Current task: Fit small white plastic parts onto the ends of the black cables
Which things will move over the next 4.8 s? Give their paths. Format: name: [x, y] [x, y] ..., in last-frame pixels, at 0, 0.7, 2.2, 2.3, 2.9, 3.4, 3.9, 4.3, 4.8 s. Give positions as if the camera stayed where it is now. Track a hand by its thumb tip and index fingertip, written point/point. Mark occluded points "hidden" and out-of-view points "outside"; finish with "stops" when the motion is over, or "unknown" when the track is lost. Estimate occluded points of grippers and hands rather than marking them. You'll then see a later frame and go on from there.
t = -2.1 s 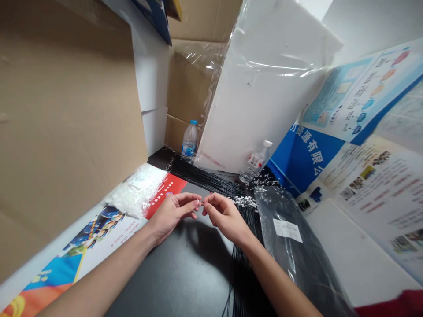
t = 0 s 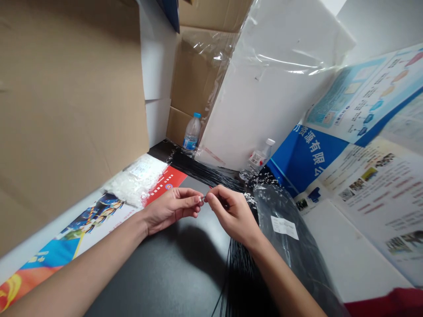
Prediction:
left hand: [204, 200]/[203, 202] [203, 198]/[203, 199] [204, 199]/[199, 203] [204, 200]/[197, 204] [205, 202]/[197, 206] [202, 199]/[198, 199] [204, 204]/[202, 201] [207, 206]/[204, 203] [201, 193]/[200, 189]
right hand: [207, 195]/[209, 207] [208, 204]/[205, 203] [209, 205]/[206, 205] [209, 205]/[205, 204] [205, 206]/[202, 207] [202, 201]/[200, 202] [202, 205]/[202, 211] [202, 207]/[201, 214] [214, 205]/[215, 214]

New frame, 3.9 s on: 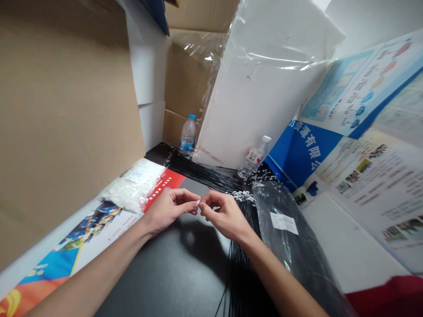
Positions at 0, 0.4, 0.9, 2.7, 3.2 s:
small white plastic connector: [198, 204] [199, 208] [195, 196] hidden hidden
left hand: [201, 206]/[200, 202] [205, 207]/[202, 204] [199, 195]/[197, 190] [211, 211]/[214, 212] [200, 207]/[202, 208]
right hand: [200, 206]/[200, 213] [200, 209]/[200, 216] [211, 206]/[214, 215] [238, 263]/[235, 260] [182, 165]/[181, 165]

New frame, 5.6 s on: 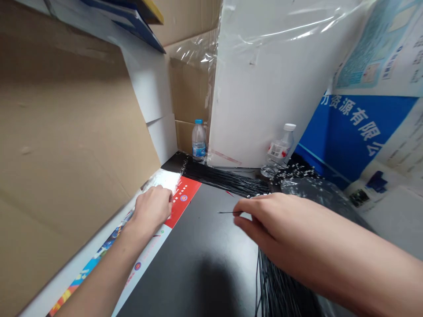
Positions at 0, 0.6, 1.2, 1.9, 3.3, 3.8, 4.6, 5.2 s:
clear bag of white plastic parts: [164, 180] [159, 193] stops
thin black cable: [228, 212] [218, 202] [288, 231] [270, 206] [281, 214] [286, 221] [295, 217] [285, 218]
left hand: [165, 201]/[169, 205] [205, 204]/[204, 201] [200, 211]/[202, 213] [205, 197]/[205, 193] [204, 196]/[203, 191] [203, 196]/[200, 199] [217, 214]/[220, 218] [205, 193]/[204, 196]
right hand: [237, 218]/[243, 220] [225, 203]/[218, 208] [215, 204]/[212, 212] [206, 197]/[208, 201] [209, 195]/[206, 198] [209, 198]/[206, 201] [223, 193]/[220, 194] [210, 200]/[207, 202]

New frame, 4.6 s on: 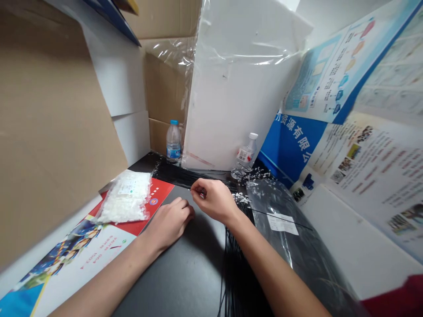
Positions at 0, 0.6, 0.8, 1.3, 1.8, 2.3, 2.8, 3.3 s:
thin black cable: [255, 210] [247, 212] [242, 206] [235, 195] [237, 203] [240, 203] [239, 207] [239, 210]
left hand: [189, 214]/[192, 218] [177, 193]/[176, 196] [175, 194]/[174, 192] [175, 195]/[175, 193] [177, 197]/[177, 195] [176, 195]/[177, 196] [171, 193]/[172, 192] [172, 193]/[174, 194]
right hand: [196, 193]/[192, 194] [182, 200]/[179, 202] [182, 198]/[179, 200] [180, 197]/[178, 198] [177, 199]/[178, 203] [180, 199]/[178, 202] [178, 197]/[177, 199] [176, 197]/[175, 200]

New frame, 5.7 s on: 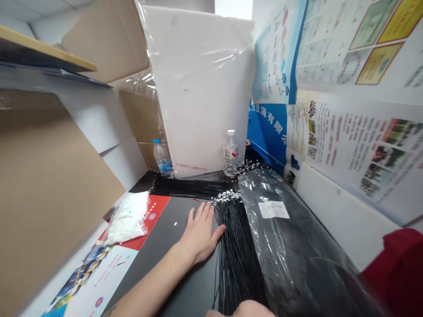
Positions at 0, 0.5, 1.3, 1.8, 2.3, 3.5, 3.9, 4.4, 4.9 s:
thin black cable: hidden hidden hidden hidden [157, 189] [174, 209] [170, 213] [172, 211] [157, 269]
small white plastic connector: [176, 224] hidden hidden hidden hidden [170, 212] [172, 214] [171, 212] [168, 216]
left hand: [225, 225]/[214, 208] [183, 216]/[186, 215] [182, 228]/[186, 229] [177, 232]/[181, 233] [179, 230]/[182, 228] [161, 216]/[168, 212] [164, 216]/[170, 214] [163, 214]/[168, 211] [159, 218]/[166, 215]

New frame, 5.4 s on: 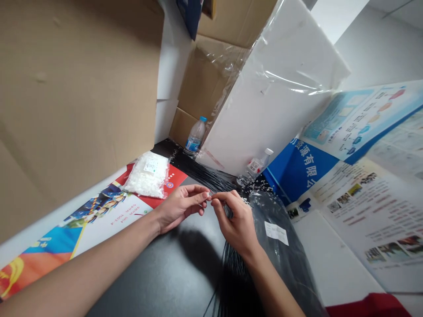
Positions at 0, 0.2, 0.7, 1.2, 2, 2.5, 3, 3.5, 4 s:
left hand: [212, 195]/[210, 195] [211, 196]/[209, 196] [213, 199]/[210, 201] [213, 199]/[209, 201] [214, 202]/[212, 197] stops

